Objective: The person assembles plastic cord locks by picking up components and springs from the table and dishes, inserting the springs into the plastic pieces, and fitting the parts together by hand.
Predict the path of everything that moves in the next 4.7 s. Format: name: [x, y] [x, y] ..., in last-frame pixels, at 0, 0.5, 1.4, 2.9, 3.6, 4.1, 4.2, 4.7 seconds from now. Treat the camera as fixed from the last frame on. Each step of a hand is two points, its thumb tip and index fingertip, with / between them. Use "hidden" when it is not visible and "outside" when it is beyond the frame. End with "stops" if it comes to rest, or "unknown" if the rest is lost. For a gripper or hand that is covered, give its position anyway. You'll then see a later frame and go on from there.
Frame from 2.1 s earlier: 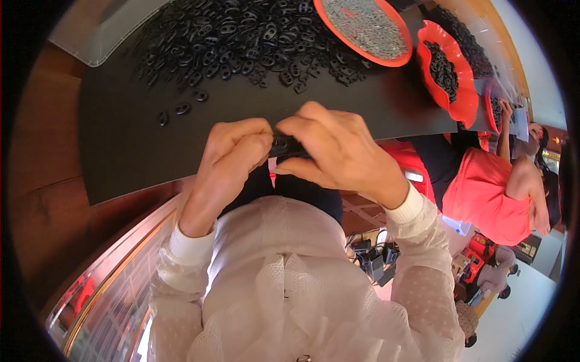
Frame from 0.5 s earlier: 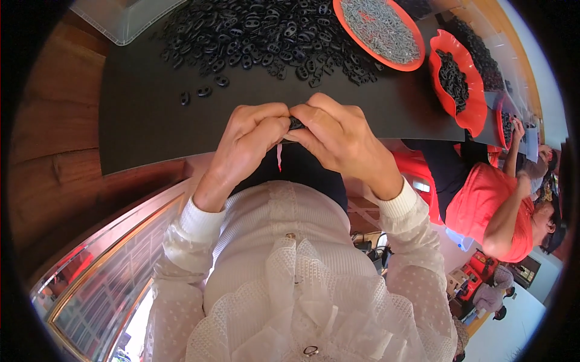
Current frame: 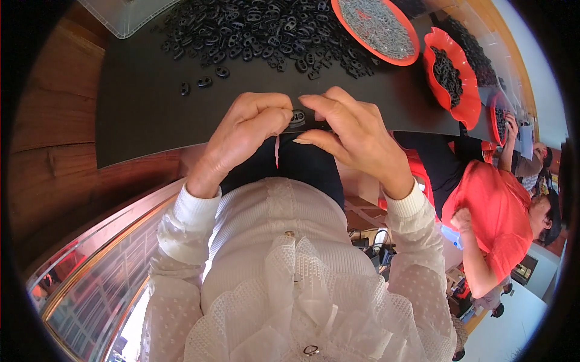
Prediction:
black two-hole cord lock: [297, 118] [327, 117] [443, 68] hidden hidden hidden hidden hidden
right hand: [304, 140]/[309, 102] [320, 133]/[333, 109] [431, 74]/[443, 70] [266, 165]/[220, 44] [210, 259]/[161, 149] [256, 171]/[238, 137] [239, 138]/[225, 112] [235, 73]/[226, 54]

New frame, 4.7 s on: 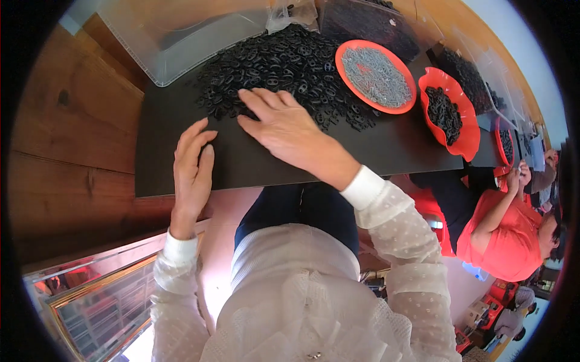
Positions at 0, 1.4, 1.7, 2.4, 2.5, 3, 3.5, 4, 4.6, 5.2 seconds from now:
black cord lock plunger: hidden hidden [298, 124] [305, 83] [305, 84] [296, 98] [299, 94] [302, 106] [301, 99] [297, 96]
left hand: [207, 146]/[212, 133] [265, 48]/[269, 38] [269, 60]/[268, 56] [300, 83]/[293, 96] [300, 84]/[294, 95] [292, 94]/[287, 100] [298, 94]/[294, 101] [298, 109]/[291, 114] [297, 99]/[299, 106] [292, 100]/[292, 110]
right hand: [258, 132]/[250, 115] [321, 119]/[325, 112] [309, 130]/[306, 120] [312, 77]/[304, 75] [309, 81]/[305, 79] [302, 99]/[308, 99] [303, 97]/[312, 102] [310, 114]/[317, 110] [360, 74]/[365, 70] [372, 70]/[384, 76]

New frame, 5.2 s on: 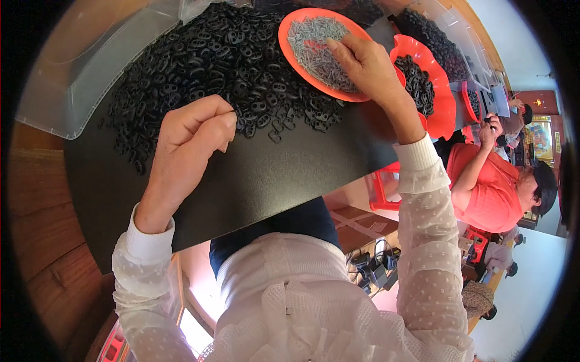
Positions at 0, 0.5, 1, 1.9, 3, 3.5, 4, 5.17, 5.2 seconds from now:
small metal spring: hidden [250, 105] hidden hidden [235, 107] [239, 105] [243, 103] [234, 101] [234, 102]
left hand: [228, 123]/[230, 135] [238, 121]/[242, 132] [237, 122]/[236, 137] [237, 123]/[235, 136] [226, 119]/[237, 129] [226, 118]/[233, 131] [230, 110]/[239, 125] [219, 110]/[232, 117] [220, 110]/[233, 118]
right hand: [329, 46]/[343, 50] [258, 96]/[263, 104] [249, 95]/[262, 104] [245, 99]/[260, 103] [244, 106]/[250, 105] [230, 97]/[260, 105] [251, 99]/[257, 95] [247, 100]/[256, 96] [245, 101]/[253, 97]

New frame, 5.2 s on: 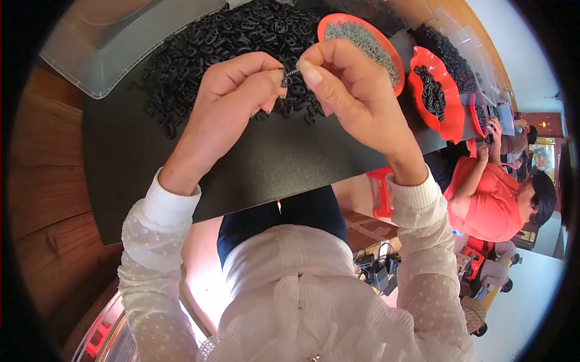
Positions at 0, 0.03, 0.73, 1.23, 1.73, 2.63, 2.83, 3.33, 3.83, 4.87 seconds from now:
black cord lock plunger: [284, 79] [284, 79] [240, 37] [276, 186] [292, 173] stops
small metal spring: [292, 72] [292, 74] [247, 27] [282, 179] [298, 167] stops
black oval cord lock shell: hidden hidden hidden [284, 114] [284, 114] [284, 114] [285, 114] [289, 110] [292, 114] [311, 147]
left hand: [275, 78]/[285, 87] [277, 78]/[285, 88] [232, 35]/[247, 48] [263, 183]/[273, 192] [283, 173]/[289, 181] [282, 170]/[289, 179] [283, 170]/[289, 180] [280, 171]/[288, 180] [281, 174]/[288, 180] [281, 169]/[283, 184]
right hand: [307, 72]/[311, 73] [305, 72]/[308, 73] [307, 87]/[308, 81] [324, 96]/[319, 88] [318, 98]/[313, 88] [315, 118]/[304, 109] [297, 120]/[295, 110] [297, 119]/[303, 107] [302, 123]/[304, 110] [312, 139]/[322, 158]

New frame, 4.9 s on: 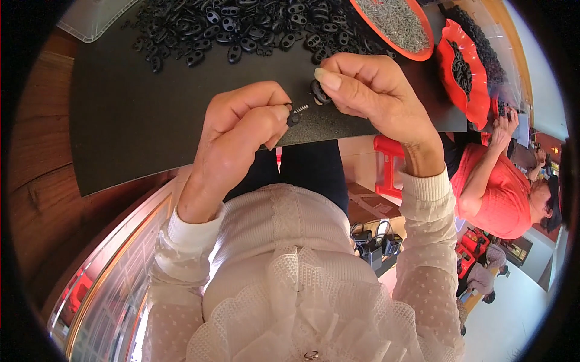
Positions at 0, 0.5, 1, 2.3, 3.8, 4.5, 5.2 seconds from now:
black cord lock plunger: [292, 116] [301, 118] [301, 119] [303, 117] [308, 122] [305, 126] [308, 128]
black oval cord lock shell: [320, 91] [321, 104] [323, 104] [310, 109] [313, 119] [310, 122] [312, 127]
left hand: [279, 109]/[279, 129] [288, 119]/[286, 133] [289, 119]/[287, 133] [291, 116]/[295, 131] [297, 118]/[283, 142] stops
right hand: [322, 76]/[332, 105] [321, 90]/[337, 114] [322, 92]/[340, 112] [305, 109]/[320, 110] [302, 146]/[317, 130] [301, 147]/[321, 136] [305, 150]/[317, 113]

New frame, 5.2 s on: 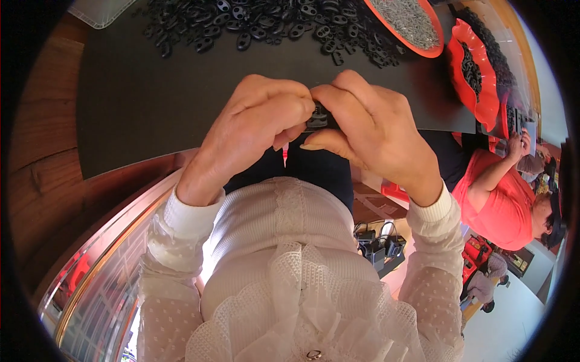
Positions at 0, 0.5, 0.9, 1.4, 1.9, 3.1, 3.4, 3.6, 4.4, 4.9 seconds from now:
left hand: [301, 104]/[285, 130] [304, 110]/[285, 133] [298, 109]/[280, 130] [299, 108]/[279, 128] [302, 107]/[277, 126] [306, 121]/[269, 136] [315, 124]/[280, 136] [314, 126]/[281, 138] [312, 133]/[280, 142] [313, 130]/[279, 138]
right hand: [310, 138]/[323, 101] [301, 140]/[330, 113] [299, 134]/[328, 116] [315, 140]/[333, 105] [314, 129]/[331, 113] [481, 70]/[473, 66] [379, 42]/[377, 30] [348, 30]/[342, 19] [350, 52]/[348, 41] [324, 43]/[325, 35]

